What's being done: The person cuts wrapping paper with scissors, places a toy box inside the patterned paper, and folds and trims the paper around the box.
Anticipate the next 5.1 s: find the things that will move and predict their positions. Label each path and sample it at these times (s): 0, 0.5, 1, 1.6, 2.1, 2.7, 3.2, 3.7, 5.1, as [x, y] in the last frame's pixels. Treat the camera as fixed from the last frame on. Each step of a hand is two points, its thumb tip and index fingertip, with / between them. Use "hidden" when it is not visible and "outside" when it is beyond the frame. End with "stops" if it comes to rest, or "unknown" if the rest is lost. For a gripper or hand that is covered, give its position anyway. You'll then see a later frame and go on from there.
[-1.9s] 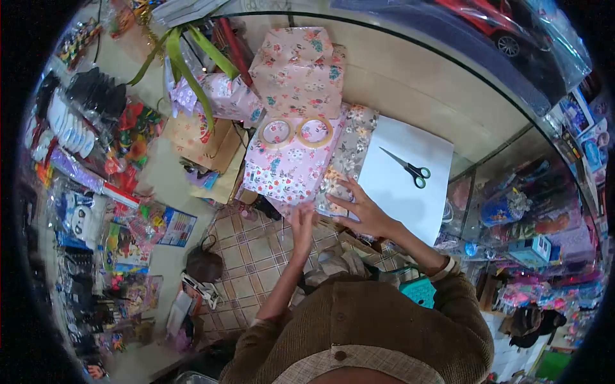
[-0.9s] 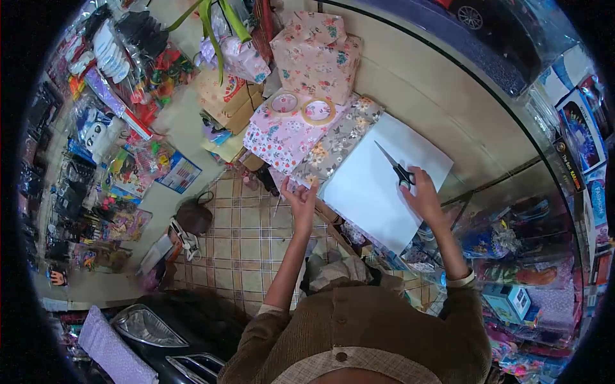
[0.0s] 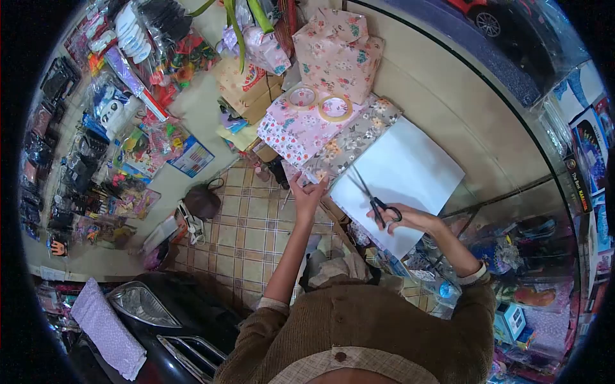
black and green scissors: [373, 201] [353, 198] [351, 196] [350, 196] [353, 198] [353, 196] [348, 191] [344, 188] [334, 180]
left hand: [325, 180]/[300, 173] [324, 182]/[303, 174] [322, 183]/[301, 171] [322, 183]/[300, 169] [320, 183]/[298, 168] [320, 182]/[298, 167] [320, 184]/[296, 169] [319, 185]/[295, 167] [312, 172]/[286, 157]
right hand: [386, 213]/[370, 217] [362, 204]/[356, 217] [359, 203]/[354, 213] [360, 203]/[351, 213] [363, 206]/[358, 216] [362, 206]/[356, 212] [358, 197]/[353, 211] [351, 197]/[348, 205] [339, 188]/[336, 198]

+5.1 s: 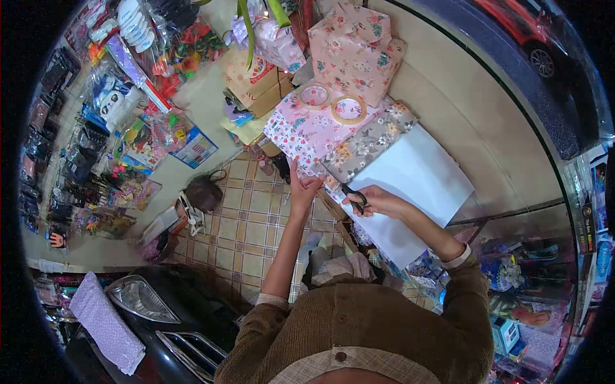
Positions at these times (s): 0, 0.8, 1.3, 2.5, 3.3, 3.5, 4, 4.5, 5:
black and green scissors: [345, 188] [344, 187] [391, 181] [417, 193] stops
gray floral paper-wrapped box: [368, 143] [368, 143] [372, 140] [376, 135] [373, 134] [372, 133] [371, 133] stops
gray floral paper scrap: hidden hidden [347, 197] [393, 179] stops
left hand: [322, 178]/[295, 159] [322, 178]/[297, 158] [335, 190]/[329, 178] [312, 153]/[341, 143] [325, 158]/[351, 145] [328, 157]/[358, 142] stops
right hand: [351, 198]/[346, 206] [348, 198]/[343, 203] [391, 199]/[393, 182] [331, 179]/[338, 150] [343, 179]/[345, 156] [344, 177]/[344, 156] [331, 172]/[342, 153] [330, 162]/[343, 152] [328, 163]/[342, 151]

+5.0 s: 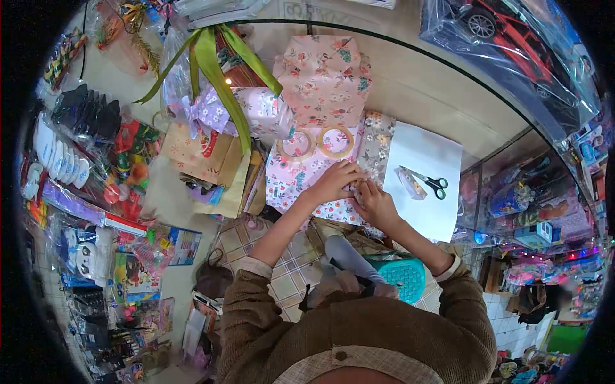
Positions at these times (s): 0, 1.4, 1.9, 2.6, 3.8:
gray floral paper-wrapped box: [374, 152] [375, 168] [373, 177] [374, 174] [372, 165]
left hand: [351, 195]/[370, 175] [349, 194]/[363, 179] [351, 195]/[343, 153] [351, 197]/[346, 155] [355, 208]/[339, 196]
right hand: [354, 202]/[360, 185] [377, 219]/[368, 194] [359, 190]/[352, 193] [358, 195]/[355, 195] [385, 194]/[376, 180]

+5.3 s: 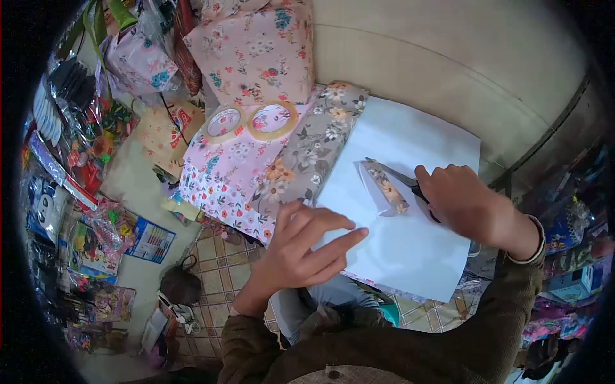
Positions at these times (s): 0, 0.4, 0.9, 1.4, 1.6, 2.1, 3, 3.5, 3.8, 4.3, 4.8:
black and green scissors: [413, 184] [417, 185] [443, 110] [342, 241] [355, 245] [370, 235] [343, 235] [345, 233] [345, 232] [339, 232] [340, 233]
gray floral paper-wrapped box: [312, 152] [312, 152] [305, 162] [306, 157] [306, 152] [304, 148] [305, 152] stops
left hand: [333, 246]/[361, 229] [296, 260]/[314, 245] [286, 236]/[286, 220] [287, 233]/[289, 224] [287, 232]/[291, 222] [290, 234]/[295, 225] [287, 239]/[290, 222] [286, 239]/[289, 223] [287, 239]/[289, 222] [289, 236]/[291, 222] [279, 230]/[280, 215]
right hand: [435, 203]/[427, 184] [445, 207]/[431, 176] [463, 152]/[458, 124] [363, 274]/[354, 282] [368, 268]/[373, 278] [392, 245]/[389, 252] [358, 255]/[355, 260] [363, 257]/[358, 257] [358, 254]/[360, 254] [349, 250]/[359, 256] [348, 251]/[359, 256]

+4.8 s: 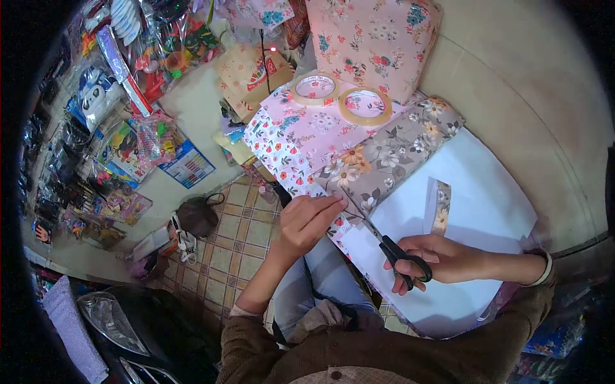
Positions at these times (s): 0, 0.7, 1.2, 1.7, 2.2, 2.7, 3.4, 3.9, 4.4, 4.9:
black and green scissors: [385, 243] [384, 241] [383, 235] [399, 229] [391, 228] [379, 231] [375, 229] [377, 231] [373, 229] [372, 227]
left hand: [332, 215]/[342, 201] [331, 215]/[339, 201] [333, 213]/[341, 200] [338, 200]/[338, 190] [339, 200]/[339, 190] [331, 214]/[334, 205] [332, 213]/[336, 206] [321, 207]/[329, 189] stops
right hand: [393, 267]/[396, 275] [392, 269]/[393, 274] [393, 255]/[391, 268] [425, 237]/[408, 263] [413, 240]/[393, 262] [393, 252]/[388, 264] [385, 252]/[383, 261] [385, 251]/[384, 261] [383, 253]/[379, 259] [386, 256]/[379, 258]

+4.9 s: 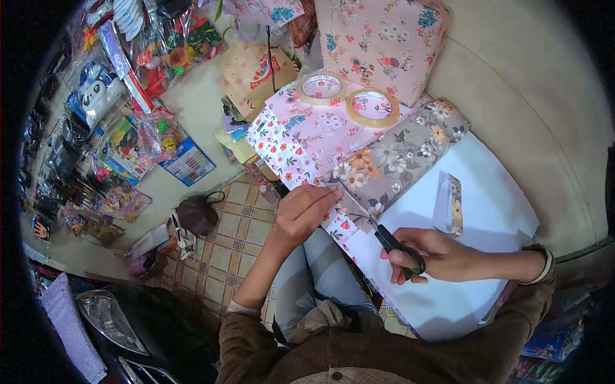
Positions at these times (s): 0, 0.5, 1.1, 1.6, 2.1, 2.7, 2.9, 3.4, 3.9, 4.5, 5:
black and green scissors: [380, 231] [379, 229] [375, 225] [369, 218] [370, 215] [369, 216] [369, 216] [368, 214] [368, 215] [364, 208] [368, 221]
left hand: [327, 208]/[336, 190] [328, 208]/[335, 190] [329, 205]/[338, 192] [329, 203]/[337, 194] [330, 210]/[334, 193] [320, 196]/[329, 179] [317, 195]/[326, 180] [316, 193]/[325, 181] [317, 191]/[325, 180] [317, 192]/[325, 181] [309, 194]/[311, 186]
right hand: [393, 261]/[386, 263] [387, 255]/[389, 263] [381, 249]/[387, 258] [378, 239]/[382, 252] [375, 234]/[379, 249] [381, 235]/[378, 250] [382, 232]/[377, 251] [377, 233]/[375, 246] [376, 242]/[380, 248] [368, 232]/[370, 241] [382, 253]/[382, 253]

